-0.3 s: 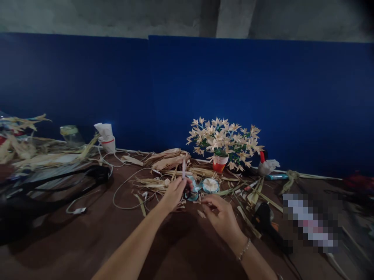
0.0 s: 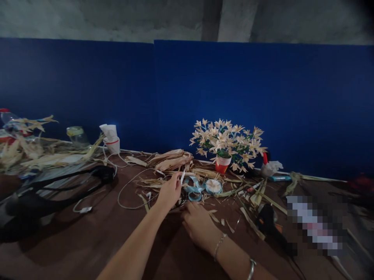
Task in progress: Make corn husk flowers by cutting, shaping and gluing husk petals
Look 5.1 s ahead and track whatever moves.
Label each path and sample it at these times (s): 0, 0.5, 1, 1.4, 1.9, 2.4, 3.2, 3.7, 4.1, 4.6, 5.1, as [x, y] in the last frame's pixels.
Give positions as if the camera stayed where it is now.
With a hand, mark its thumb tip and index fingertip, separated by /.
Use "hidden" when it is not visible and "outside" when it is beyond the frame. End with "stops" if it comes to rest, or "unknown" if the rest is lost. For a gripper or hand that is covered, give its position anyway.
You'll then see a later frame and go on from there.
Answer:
black-handled scissors: [180, 191] [178, 193] [177, 195] stops
long corn husk strip: hidden [176, 211] [180, 216] [183, 220] [187, 224] [201, 222] [211, 228] [212, 230] [208, 229] [252, 203] [252, 218]
thin corn husk sliver: hidden hidden hidden hidden hidden hidden hidden hidden hidden [178, 177] [168, 177]
left hand: [180, 182]/[183, 175] [178, 181]/[179, 183] [200, 195]/[205, 190] [203, 193]/[208, 193] [208, 198]/[206, 207] [210, 200]/[208, 207] [205, 206]/[207, 212] [205, 207]/[207, 213] [205, 203]/[205, 207] [167, 174]/[167, 175] [156, 168]/[157, 168]
right hand: [185, 223]/[183, 219] [216, 193]/[215, 196] [220, 196]/[219, 199] [220, 198]/[216, 197] [222, 193]/[220, 195] [213, 200]/[212, 204] [210, 206]/[210, 209] [210, 206]/[209, 210] [210, 206]/[211, 211] [286, 212]/[282, 214] [199, 204]/[200, 205]

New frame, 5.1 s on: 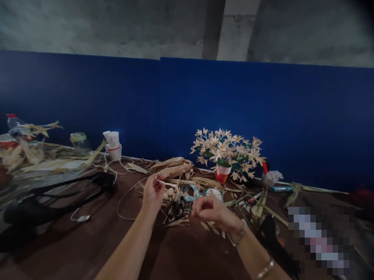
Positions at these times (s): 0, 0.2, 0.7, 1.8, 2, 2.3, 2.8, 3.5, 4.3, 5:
thin corn husk sliver: [168, 184] [176, 181] [185, 183] [204, 202] [209, 205] [212, 208] [205, 208] [209, 210] stops
left hand: [157, 175]/[157, 176] [161, 175]/[160, 175] [183, 183]/[180, 185] [206, 207]/[201, 208] [208, 208]/[204, 213] [209, 206]/[209, 219] [210, 212]/[207, 218] [206, 214]/[209, 216] [206, 212]/[209, 212] [206, 212]/[209, 215]
right hand: [200, 213]/[200, 214] [186, 204]/[177, 203] [190, 191]/[184, 190] [209, 199]/[207, 202] [214, 202]/[215, 208] [221, 204]/[223, 211] [210, 222]/[205, 223] [210, 209]/[211, 217] [209, 214]/[210, 218] [210, 212]/[210, 208]

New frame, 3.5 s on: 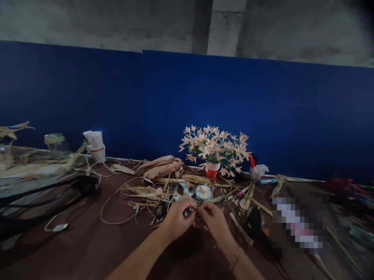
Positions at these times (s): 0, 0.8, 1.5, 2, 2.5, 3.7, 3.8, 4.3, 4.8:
left hand: [194, 212]/[197, 214] [194, 210]/[197, 209] [194, 210]/[197, 213] [191, 212]/[190, 213] [187, 214]/[187, 215] [187, 201]/[189, 205] [190, 202]/[193, 201] [195, 207]/[195, 210] [191, 198]/[193, 201]
right hand: [198, 207]/[199, 214] [197, 211]/[198, 215] [198, 209]/[198, 206] [198, 211]/[195, 208] [197, 215]/[192, 214] [203, 211]/[200, 213] [203, 210]/[199, 213] [204, 208]/[201, 211] [200, 207]/[200, 209]

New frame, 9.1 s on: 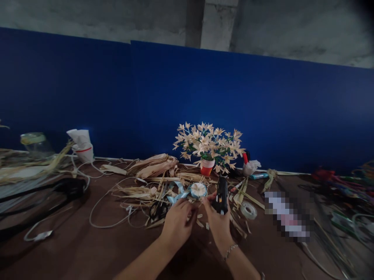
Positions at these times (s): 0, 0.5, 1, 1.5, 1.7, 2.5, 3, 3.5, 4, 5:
black hot glue gun: hidden [211, 203] [204, 207] [204, 208] [204, 208] [207, 208] [250, 218] stops
thin corn husk sliver: [198, 201] [187, 197] [187, 196] [187, 196] [187, 196] [189, 201] [186, 191] [186, 194] [188, 194] [191, 199]
left hand: [196, 211]/[198, 213] [187, 197]/[188, 202] [185, 198]/[187, 199] [185, 198]/[187, 200] [185, 198]/[187, 200] [187, 203]/[189, 206] [181, 195]/[183, 197] [181, 196]/[184, 198] [184, 199]/[186, 200] [187, 201]/[189, 204]

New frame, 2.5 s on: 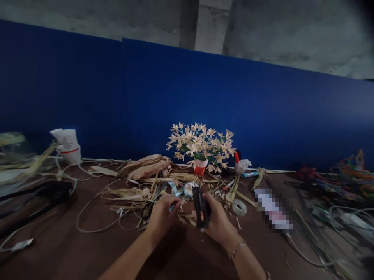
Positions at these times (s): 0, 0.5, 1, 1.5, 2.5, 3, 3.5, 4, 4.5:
black hot glue gun: [200, 207] [241, 215] stops
thin corn husk sliver: [182, 201] [179, 191] [180, 194] [181, 194] [184, 198] [186, 201] stops
left hand: [180, 203]/[182, 206] [175, 195]/[177, 197] [175, 196]/[177, 197] [177, 198]/[179, 200] [180, 201]/[182, 204] [182, 205]/[185, 208] [182, 203]/[185, 205] [183, 204]/[185, 208] [185, 205]/[186, 208]
right hand: [198, 214]/[198, 207] [250, 225]/[248, 214] [191, 218]/[188, 218] [190, 215]/[186, 216] [187, 211]/[187, 214] [186, 213]/[186, 215] [184, 212]/[187, 215] [189, 208]/[189, 210] [190, 206]/[190, 209]

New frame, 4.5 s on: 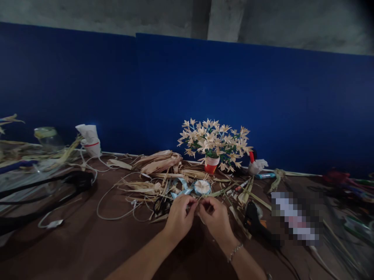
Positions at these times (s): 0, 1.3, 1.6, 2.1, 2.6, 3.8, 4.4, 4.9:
black hot glue gun: [255, 222] [255, 222] [255, 222] [255, 222] [255, 222] [239, 189] [216, 183] [216, 184]
right hand: [201, 205]/[200, 207] [207, 199]/[205, 201] [208, 199]/[206, 201] [207, 201]/[206, 204] [206, 203]/[206, 201] [228, 196]/[230, 191] [204, 192]/[208, 188] [204, 193]/[208, 188]

